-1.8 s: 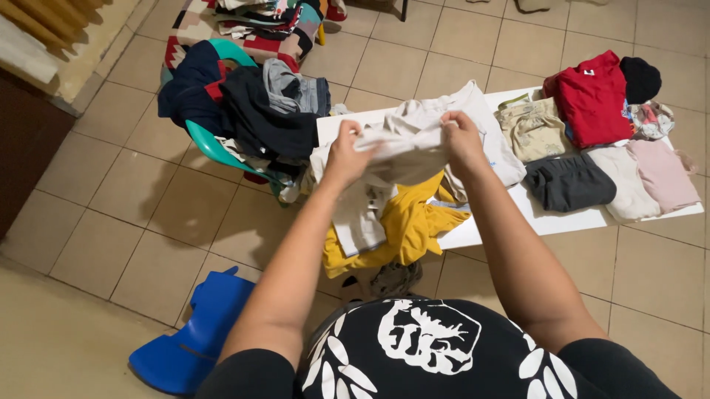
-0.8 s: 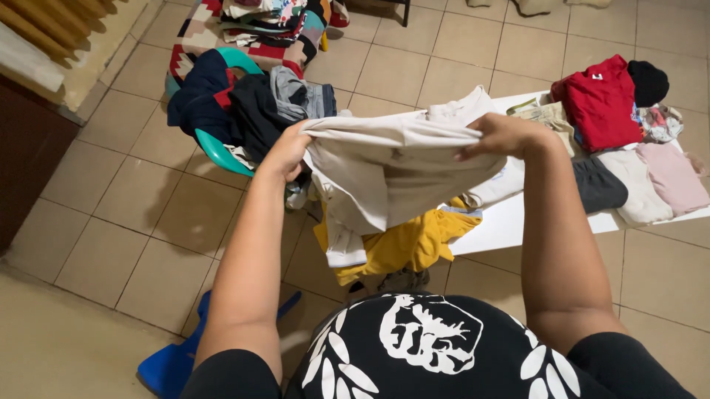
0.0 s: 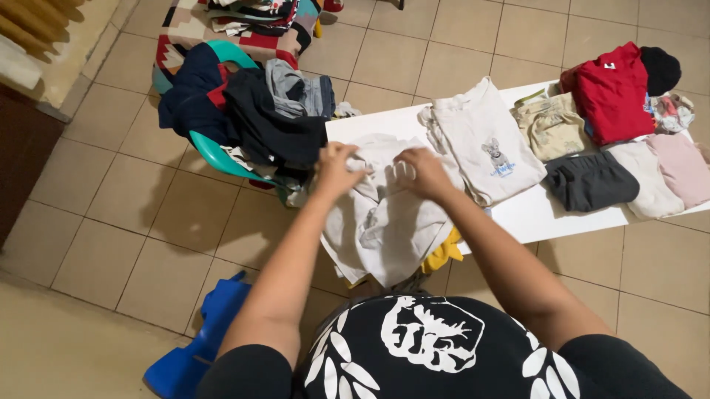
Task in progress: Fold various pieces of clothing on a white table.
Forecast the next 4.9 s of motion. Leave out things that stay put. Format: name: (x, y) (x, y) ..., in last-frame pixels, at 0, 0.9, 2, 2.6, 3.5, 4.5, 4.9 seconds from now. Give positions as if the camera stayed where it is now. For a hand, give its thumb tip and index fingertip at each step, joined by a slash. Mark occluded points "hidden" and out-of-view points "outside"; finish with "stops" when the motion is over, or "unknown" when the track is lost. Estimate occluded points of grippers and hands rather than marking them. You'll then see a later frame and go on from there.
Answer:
off-white button-neck shirt: (388, 211) (409, 178) (395, 192) (396, 192) (400, 196) (424, 196) (429, 195)
left hand: (368, 173)/(357, 150) (321, 159)/(321, 155) (349, 139)/(354, 144) (366, 170)/(367, 139) (382, 191)/(372, 180) (395, 177)/(404, 162) (418, 186)/(417, 176)
right hand: (399, 179)/(395, 160) (508, 143)/(509, 134) (427, 207)/(429, 207) (409, 160)/(406, 165) (397, 210)/(398, 183) (420, 189)/(424, 166) (437, 182)/(430, 169)

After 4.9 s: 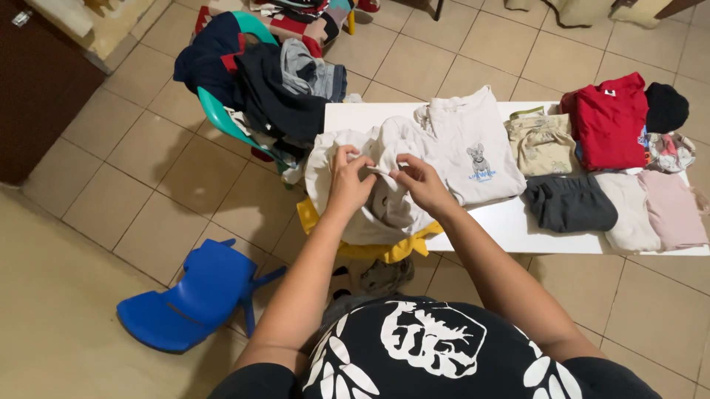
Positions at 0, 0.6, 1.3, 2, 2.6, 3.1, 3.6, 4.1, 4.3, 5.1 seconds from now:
off-white button-neck shirt: (383, 186) (379, 191) (373, 188) (360, 182) (357, 171) (343, 182) (343, 173) (361, 165) (364, 171) (378, 187)
left hand: (372, 175)/(371, 164) (375, 171)/(369, 168) (366, 142)/(369, 135) (314, 125)/(341, 133) (300, 117)/(294, 117) (366, 133)/(361, 132) (341, 104)/(341, 101) (342, 92)/(345, 97) (356, 98)/(360, 102) (372, 149)/(351, 130)
right hand: (393, 175)/(391, 163) (382, 199)/(379, 161) (362, 132)/(358, 112) (369, 196)/(373, 194) (462, 117)/(453, 131) (361, 126)/(367, 125) (383, 146)/(390, 136) (415, 134)/(418, 129) (399, 121)/(409, 94) (425, 169)/(430, 167)

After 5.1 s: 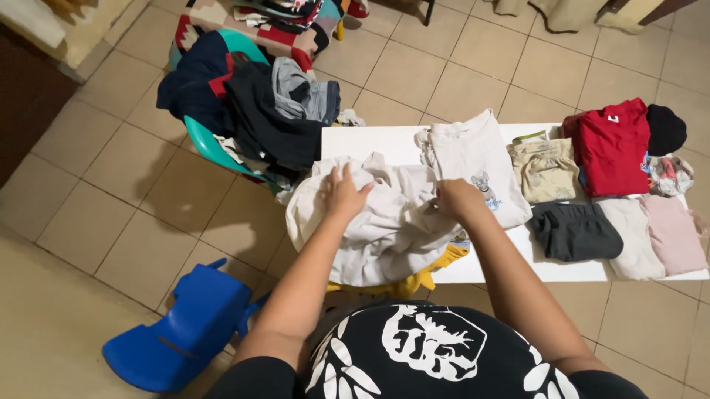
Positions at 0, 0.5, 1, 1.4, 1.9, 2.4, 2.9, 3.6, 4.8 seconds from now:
off-white button-neck shirt: (383, 222) (379, 230) (385, 233) (383, 237) (372, 203) (381, 214) (387, 217) (385, 216) (390, 224)
left hand: (375, 182)/(352, 161) (385, 225)/(383, 224) (351, 213)/(325, 196) (382, 217)/(391, 204) (337, 153)/(325, 149) (359, 225)/(349, 219) (373, 215)/(374, 202) (368, 186)/(373, 185) (353, 176)/(373, 171)
right hand: (431, 203)/(436, 199) (378, 186)/(395, 158) (393, 195)/(387, 200) (400, 208)/(396, 176) (396, 141)/(403, 130) (404, 211)/(407, 185) (394, 227)/(395, 230) (388, 226)/(388, 225) (429, 200)/(417, 199)

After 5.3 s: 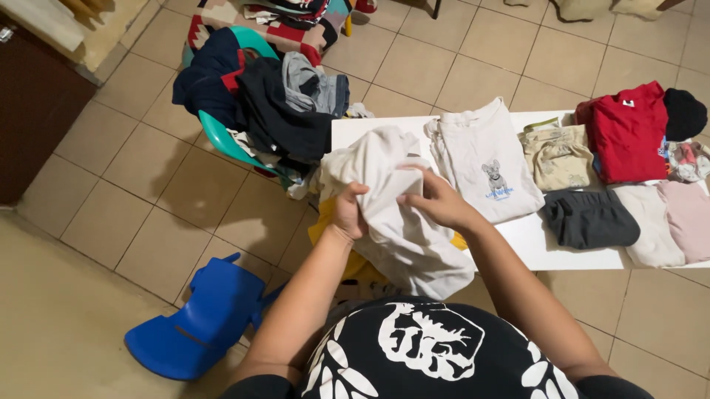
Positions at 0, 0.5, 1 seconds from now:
off-white button-neck shirt: (397, 211) (385, 194) (394, 216)
left hand: (364, 185)/(386, 167) (330, 129)/(349, 126) (364, 177)/(376, 173)
right hand: (412, 194)/(411, 155) (420, 158)/(416, 157) (419, 165)/(399, 136)

